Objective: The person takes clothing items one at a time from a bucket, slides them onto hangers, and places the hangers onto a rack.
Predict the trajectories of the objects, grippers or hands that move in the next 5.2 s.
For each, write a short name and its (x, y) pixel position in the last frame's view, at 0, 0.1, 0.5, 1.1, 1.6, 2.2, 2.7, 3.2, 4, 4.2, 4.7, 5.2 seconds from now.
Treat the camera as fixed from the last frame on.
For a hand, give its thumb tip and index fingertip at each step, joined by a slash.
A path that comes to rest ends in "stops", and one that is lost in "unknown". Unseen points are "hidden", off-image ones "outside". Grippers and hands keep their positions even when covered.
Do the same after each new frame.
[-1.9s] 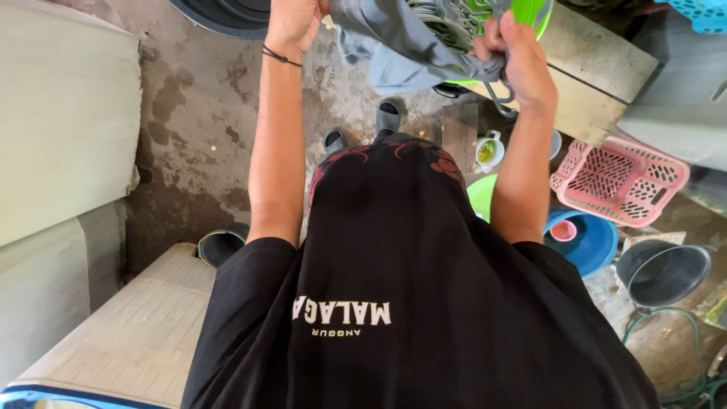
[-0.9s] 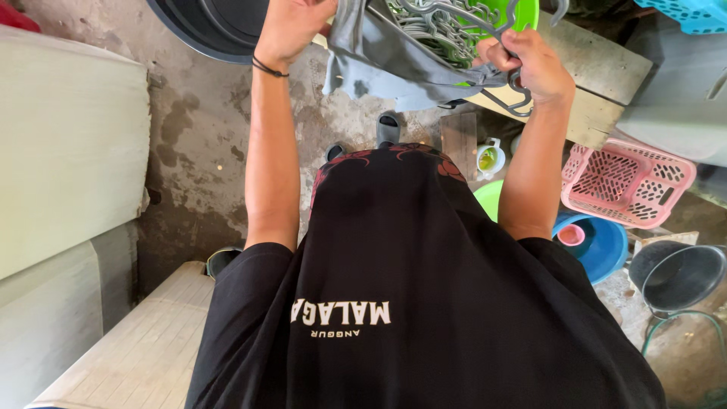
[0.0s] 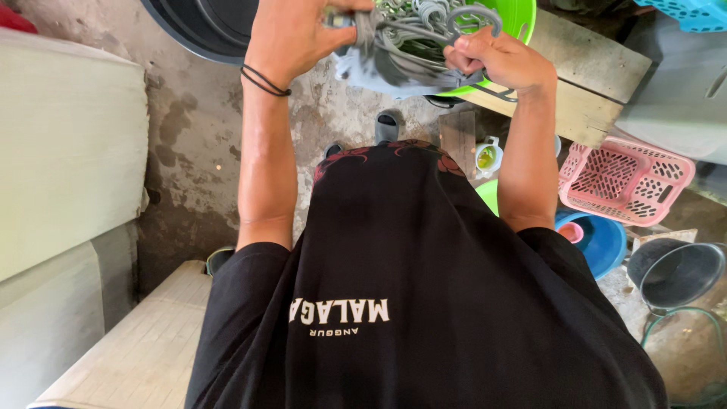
gray underwear: (389, 66) (391, 64) (410, 77) (406, 75) (404, 61) (384, 68) (353, 84) (368, 64) (335, 56) (334, 38) outside outside
gray plastic hanger: (443, 48) (436, 49) (428, 45) (400, 54) (400, 44) (374, 16) (325, 57) (340, 44) (334, 5) outside outside outside
left hand: (353, 30)/(367, 4) (358, 30)/(373, 3) (359, 59)/(371, 35) (343, 64)/(336, 54) (360, 65)/(356, 57) (326, 57)/(318, 55) (283, 75)/(285, 66) (292, 72)/(289, 62) (285, 49)/(283, 37) (273, 42)/(270, 32) outside outside
right hand: (461, 43)/(484, 65) (463, 43)/(484, 66) (470, 30)/(493, 58) (482, 13)/(485, 5) (450, 5)/(445, 18) (439, 44)/outside (434, 89)/(412, 58) (446, 17)/outside outside outside outside outside

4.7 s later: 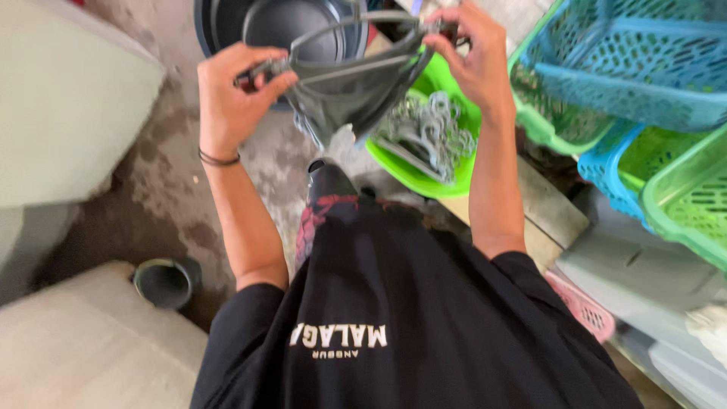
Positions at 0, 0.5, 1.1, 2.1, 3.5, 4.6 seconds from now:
gray underwear: (354, 97) outside outside hidden hidden hidden
gray plastic hanger: (350, 25) outside outside hidden hidden hidden
left hand: (294, 79)/(282, 55) outside outside unknown
right hand: (427, 41)/(434, 22) outside outside outside (325, 370)/(325, 362) outside

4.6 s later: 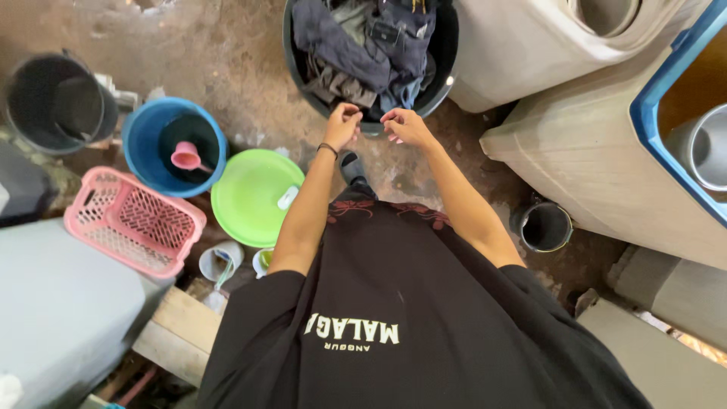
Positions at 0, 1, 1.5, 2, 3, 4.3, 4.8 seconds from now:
dark trousers: (352, 48) (366, 69) (378, 59) (377, 69) (291, 113) (372, 337) outside
left hand: (361, 112)/(358, 110) (362, 54)/(363, 58) (393, 14)/(381, 35) (395, 37)/(388, 39) (264, 108)/(267, 105) outside outside
right hand: (386, 125)/(382, 122) (417, 35)/(435, 35) (430, 25)/outside outside (353, 64)/(308, 23) (393, 382)/(368, 382) outside

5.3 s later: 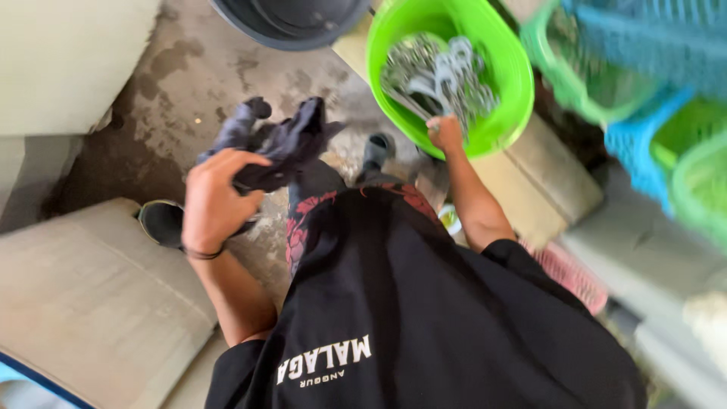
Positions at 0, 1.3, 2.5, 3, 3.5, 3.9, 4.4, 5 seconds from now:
dark trousers: (278, 145) (380, 88) (242, 111) (240, 143) (213, 137) (213, 118) (205, 157) (226, 154)
gray plastic hanger: hidden (464, 65) hidden (256, 117) (288, 93) (290, 88) (267, 81) (291, 86)
left hand: (255, 190)/(259, 159) (353, 109)/(360, 85) (124, 100)/(124, 108) (195, 99)/(194, 86) (164, 132)/(166, 89) (157, 98)/(159, 87) (171, 121)/(176, 89) (229, 112)/(237, 100)
right hand: (424, 123)/(422, 118) (459, 72)/(463, 62) (322, 104)/(304, 45) (247, 184)/(253, 121) (241, 117)/(279, 90) (241, 108)/(278, 79) (237, 130)/(266, 82) (266, 143)/(286, 89)

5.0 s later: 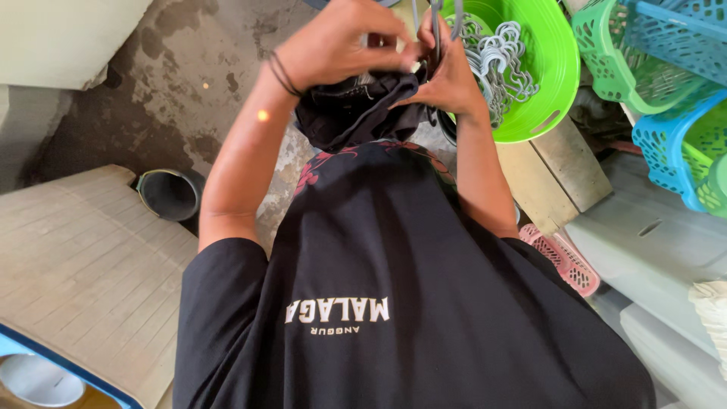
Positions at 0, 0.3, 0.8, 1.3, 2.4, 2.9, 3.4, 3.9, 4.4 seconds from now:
dark trousers: (361, 108) (365, 117) (378, 113) (392, 66) (376, 68) (368, 66) (360, 67) (367, 69) (382, 80)
gray plastic hanger: (436, 40) (437, 44) (447, 47) (482, 24) (477, 22) (490, 37) (365, 88) (368, 94) (370, 105)
left hand: (398, 59)/(412, 46) (398, 86)/(415, 75) (399, 71)/(416, 55) (375, 131)/(370, 77) (366, 92)/(340, 30) (347, 54)/(340, 31) (368, 78)/(363, 63) (348, 94)/(327, 10) (358, 102)/(353, 53)
right hand: (394, 101)/(425, 44) (400, 106)/(431, 50) (408, 98)/(433, 37) (424, 44)/(469, 29) (415, 63)/(460, 16) (499, 16)/(492, 43) (380, 102)/(381, 90) (401, 74)/(433, 42) (416, 114)/(416, 60)

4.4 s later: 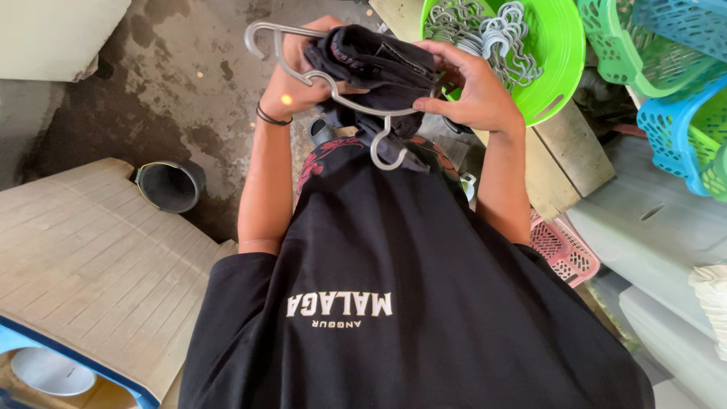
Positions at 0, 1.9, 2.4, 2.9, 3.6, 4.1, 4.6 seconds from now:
dark trousers: (381, 74) (430, 63) (439, 73) (363, 77) (331, 62) (267, 46) (280, 32)
gray plastic hanger: (369, 100) (377, 103) (383, 128) (342, 113) (332, 30) (324, 23) outside
left hand: (357, 97)/(351, 46) (361, 87)/(373, 32) (371, 87)/(368, 76) (254, 40)/(298, 37) (307, 72)/(264, 9) (228, 50)/outside outside

